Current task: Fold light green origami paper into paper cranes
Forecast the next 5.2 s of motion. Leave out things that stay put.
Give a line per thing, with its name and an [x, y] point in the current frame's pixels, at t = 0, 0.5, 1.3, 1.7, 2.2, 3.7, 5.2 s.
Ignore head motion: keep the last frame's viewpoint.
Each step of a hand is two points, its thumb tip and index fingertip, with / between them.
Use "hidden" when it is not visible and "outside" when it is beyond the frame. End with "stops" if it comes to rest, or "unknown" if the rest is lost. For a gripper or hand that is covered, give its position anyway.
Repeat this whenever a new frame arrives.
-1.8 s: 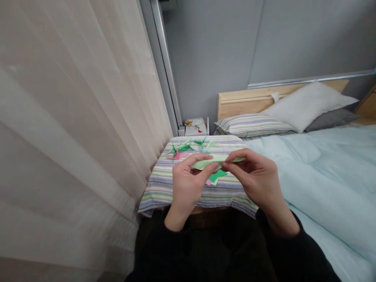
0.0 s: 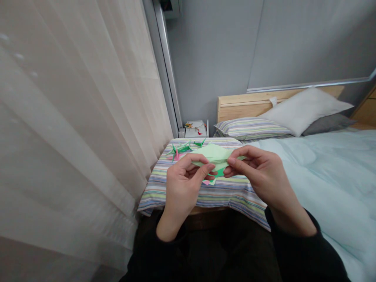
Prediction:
left hand: [215, 163]/[208, 164] [215, 162]/[211, 167] [211, 161]/[202, 151] [215, 165]/[206, 148] [216, 165]/[215, 160] [212, 167]/[209, 161] [211, 165]/[207, 164]
right hand: [224, 161]/[229, 163] [222, 166]/[231, 168] [226, 160]/[248, 155] [225, 162]/[244, 158] [224, 165]/[238, 158] [226, 160]/[228, 161] [233, 160]/[233, 171]

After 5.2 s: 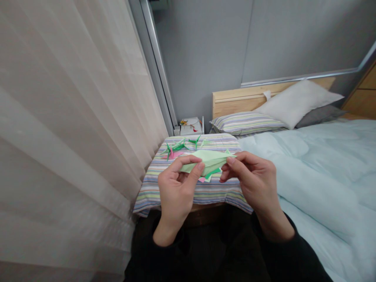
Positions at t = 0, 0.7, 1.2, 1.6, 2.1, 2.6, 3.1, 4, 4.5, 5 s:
light green folded origami paper: [207, 161] [210, 171] [213, 167] [217, 168] [223, 178] [211, 173] [213, 167] stops
left hand: [203, 164]/[200, 162] [205, 166]/[199, 150] [213, 165]/[198, 148] [218, 171]/[211, 175] [229, 178]/[220, 180] [210, 168]/[203, 164] [207, 170]/[205, 159] [207, 170]/[202, 173] [210, 169]/[202, 173] [211, 162]/[200, 155]
right hand: [225, 157]/[225, 169] [216, 169]/[215, 157] [211, 172]/[214, 167] [213, 170]/[212, 168] [220, 161]/[222, 172] [214, 185]/[216, 173] [211, 181]/[218, 176] [215, 176]/[223, 183] [216, 173]/[227, 180] [209, 172]/[218, 169]

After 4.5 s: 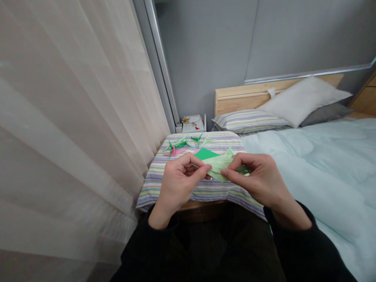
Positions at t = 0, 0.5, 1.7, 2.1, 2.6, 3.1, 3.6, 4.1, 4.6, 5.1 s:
light green folded origami paper: [219, 166] [217, 165] [216, 184] [214, 183] [213, 184] [212, 182] [212, 185] stops
left hand: [214, 167]/[205, 170] [215, 159]/[203, 152] [227, 173]/[220, 179] [227, 172]/[221, 176] [225, 173]/[219, 177] [219, 171]/[215, 175] [218, 169]/[215, 173] [220, 167]/[219, 174] [219, 166]/[218, 171] [217, 166]/[217, 171]
right hand: [220, 170]/[230, 178] [213, 169]/[222, 166] [216, 170]/[221, 172] [215, 168]/[220, 172] [212, 167]/[222, 174] [217, 160]/[217, 169] [211, 170]/[217, 172] stops

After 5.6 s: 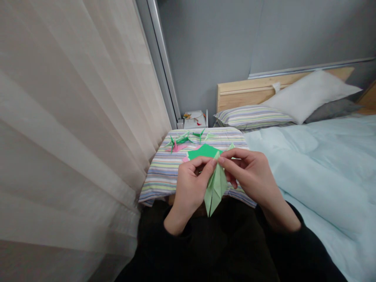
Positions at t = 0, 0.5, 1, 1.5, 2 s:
left hand: [219, 159]/[221, 165] [226, 163]/[225, 169] [229, 165]/[225, 172] [221, 165]/[220, 170] [215, 160]/[211, 160]
right hand: [215, 163]/[219, 164] [216, 162]/[221, 164] [217, 162]/[220, 164] [223, 151]/[226, 165] [216, 163]/[216, 168]

